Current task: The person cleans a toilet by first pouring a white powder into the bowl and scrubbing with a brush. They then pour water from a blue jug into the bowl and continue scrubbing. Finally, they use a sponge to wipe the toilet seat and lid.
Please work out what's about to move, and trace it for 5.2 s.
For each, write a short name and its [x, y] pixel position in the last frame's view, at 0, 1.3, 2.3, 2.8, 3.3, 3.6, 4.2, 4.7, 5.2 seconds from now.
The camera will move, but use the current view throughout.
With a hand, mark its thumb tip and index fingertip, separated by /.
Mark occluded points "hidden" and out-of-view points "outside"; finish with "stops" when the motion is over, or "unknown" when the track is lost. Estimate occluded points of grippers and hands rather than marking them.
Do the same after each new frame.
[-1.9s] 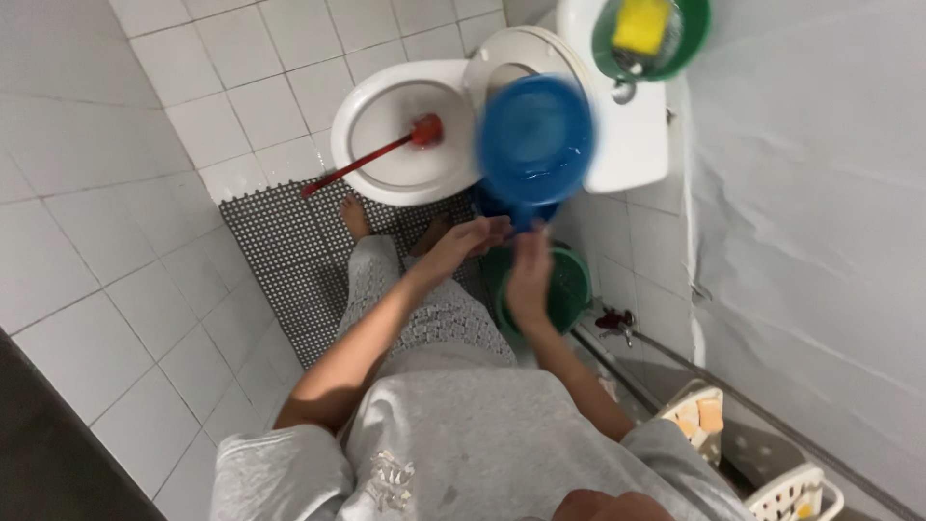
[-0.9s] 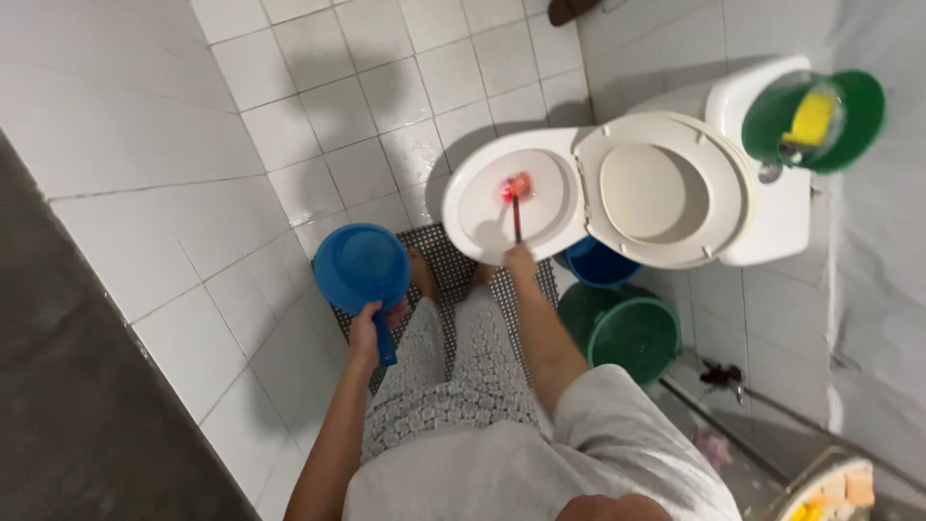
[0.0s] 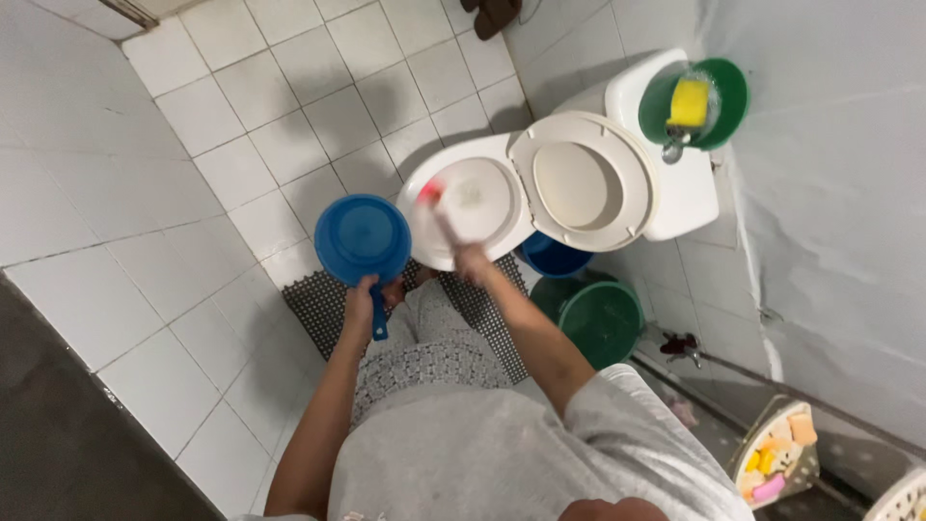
blue plastic water dipper: [363, 245] [416, 251] [417, 240] [411, 265] [417, 256] [415, 259] [406, 258] [408, 261] [405, 275]
red toilet brush: [446, 232] [491, 228] [461, 227] [474, 241] [472, 242] [476, 255] [530, 225] [479, 255] [495, 232]
left hand: [373, 271]/[389, 275] [419, 282]/[427, 293] [419, 270]/[429, 281] [415, 295]/[425, 306] [417, 284]/[426, 296] [417, 292]/[426, 308] [410, 292]/[419, 305] [410, 292]/[416, 308] [406, 305]/[412, 318]
right hand: [455, 257]/[461, 230] [507, 256]/[505, 245] [489, 245]/[492, 248] [475, 271]/[481, 280] [488, 252]/[490, 265] [476, 270]/[482, 257] [529, 260]/[533, 256] [494, 268]/[504, 261] [491, 216]/[494, 218]

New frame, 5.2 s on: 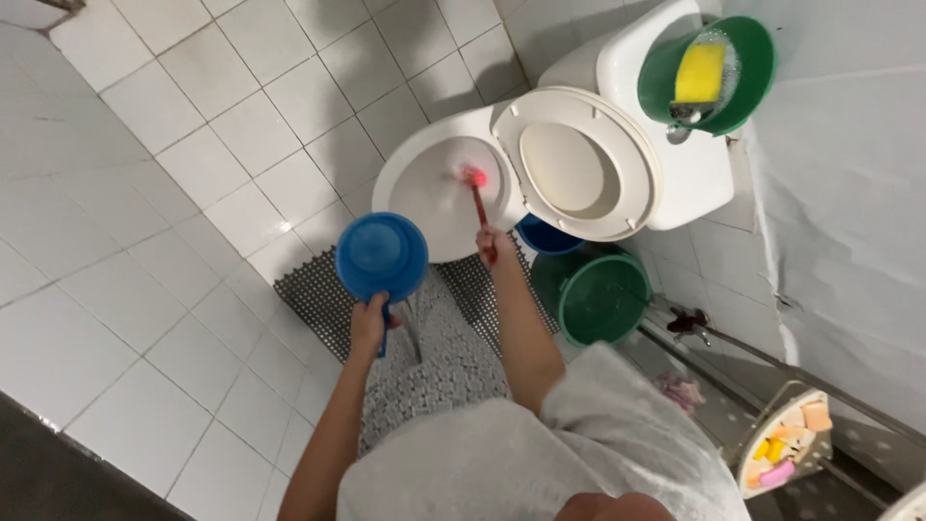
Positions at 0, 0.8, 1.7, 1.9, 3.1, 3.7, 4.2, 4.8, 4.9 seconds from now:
blue plastic water dipper: [382, 260] [379, 255] [362, 252] [365, 253] [359, 253] [361, 247] [365, 258] [376, 250] [368, 254]
red toilet brush: [482, 214] [466, 208] [445, 230] [463, 232] [484, 196] [468, 202] [461, 208] [495, 200] [472, 217]
right hand: [467, 203]/[470, 205] [466, 239]/[465, 235] [441, 276]/[444, 266] [464, 276]/[459, 271] [461, 222]/[470, 219] [488, 218]/[477, 215] [494, 201]/[483, 198] [477, 221]/[473, 218] [466, 237]/[462, 231]

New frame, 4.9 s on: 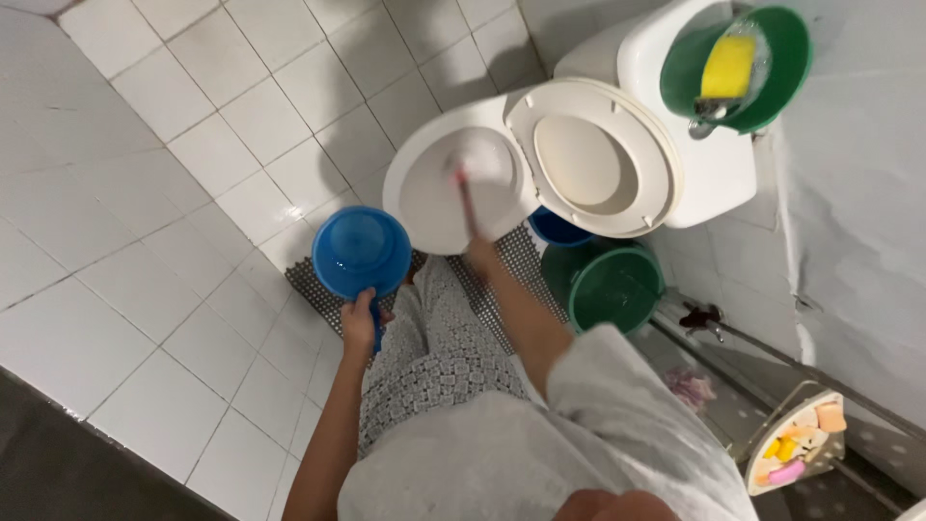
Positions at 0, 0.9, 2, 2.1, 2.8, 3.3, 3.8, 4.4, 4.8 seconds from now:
red toilet brush: [469, 213] [458, 230] [438, 225] [471, 208] [444, 251] [490, 196] [470, 215] [471, 208] [499, 228]
right hand: [463, 233]/[460, 227] [482, 263]/[484, 241] [456, 204]/[439, 208] [457, 200]/[436, 199] [451, 234]/[443, 242] [469, 215]/[455, 219] [472, 224]/[461, 226] [456, 235]/[453, 239] [474, 250]/[475, 248]

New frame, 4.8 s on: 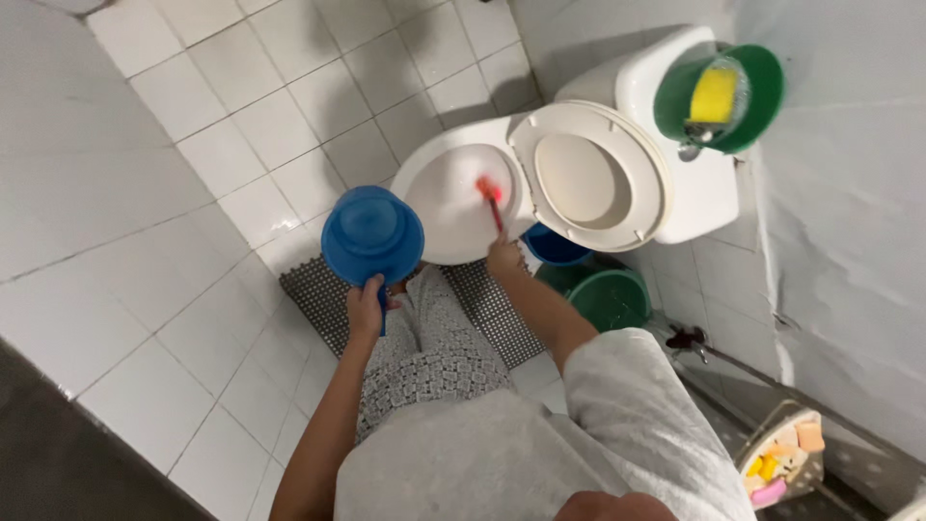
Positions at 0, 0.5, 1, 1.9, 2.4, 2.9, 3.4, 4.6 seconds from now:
red toilet brush: [498, 220] [507, 207] [442, 250] [456, 210] [446, 216] [492, 188] [452, 221] [491, 219]
right hand: [472, 240]/[472, 238] [482, 246]/[484, 238] [458, 270]/[456, 258] [483, 259]/[480, 246] [441, 241]/[440, 238] [490, 220]/[477, 210] [475, 231]/[466, 233] [526, 246]/[527, 235]

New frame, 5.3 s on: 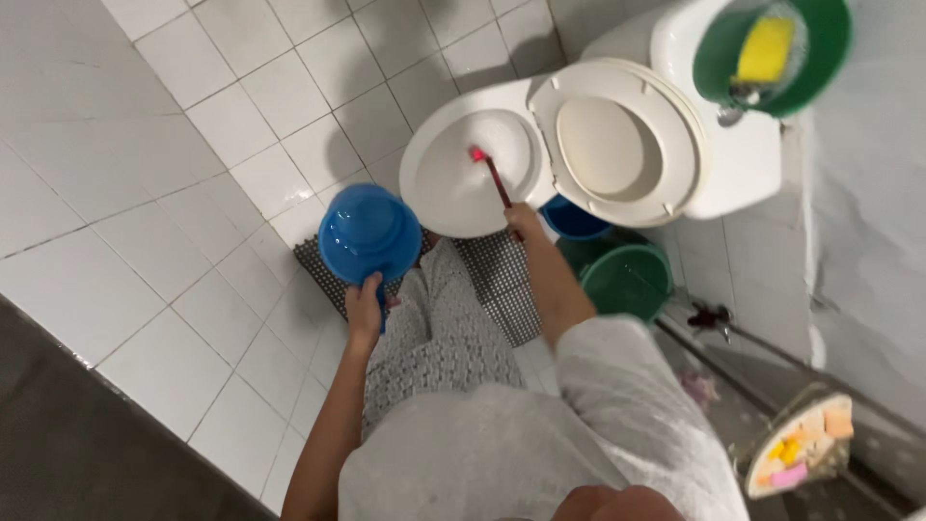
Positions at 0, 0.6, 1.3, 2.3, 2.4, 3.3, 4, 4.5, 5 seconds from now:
red toilet brush: [498, 185] [506, 179] [494, 186] [469, 234] [477, 223] [510, 184] [469, 213] [476, 201] [524, 192]
right hand: [504, 208]/[502, 214] [516, 229]/[517, 220] [513, 229]/[517, 217] [491, 250]/[488, 256] [491, 245]/[490, 247] [501, 208]/[492, 211] [495, 226]/[488, 229] [467, 235]/[461, 234] [560, 227]/[558, 212]

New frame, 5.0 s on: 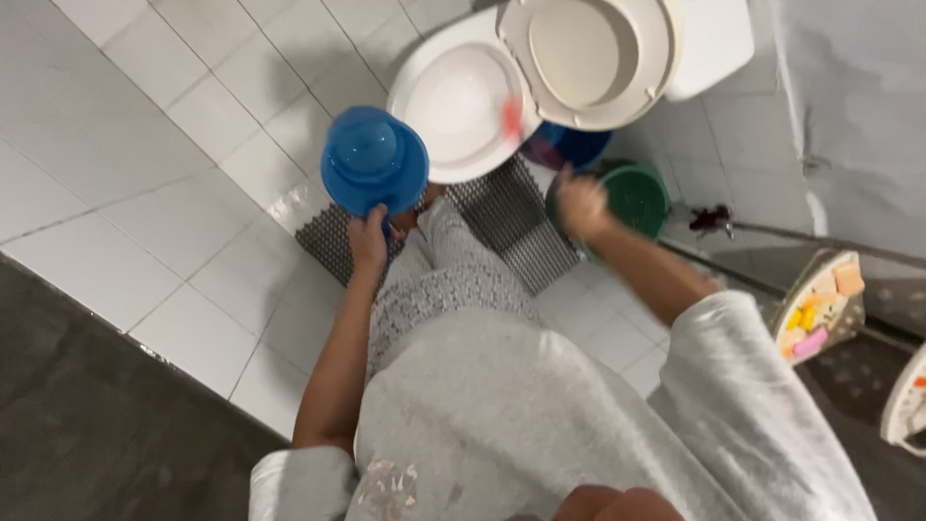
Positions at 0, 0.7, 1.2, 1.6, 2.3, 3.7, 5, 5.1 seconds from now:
blue plastic water dipper: [373, 168] [382, 181] [365, 174] [371, 176] [369, 178] [375, 179] [386, 183] [388, 183]
red toilet brush: [541, 151] [518, 179] [458, 174] [484, 151] [493, 138] [453, 184] [508, 161] [525, 140]
right hand: [575, 188]/[574, 173] [530, 202]/[530, 197] [493, 187]/[498, 192] [504, 159]/[513, 166] [479, 166]/[481, 162] [464, 188]/[461, 188] [504, 173]/[502, 176] [513, 161]/[511, 165]

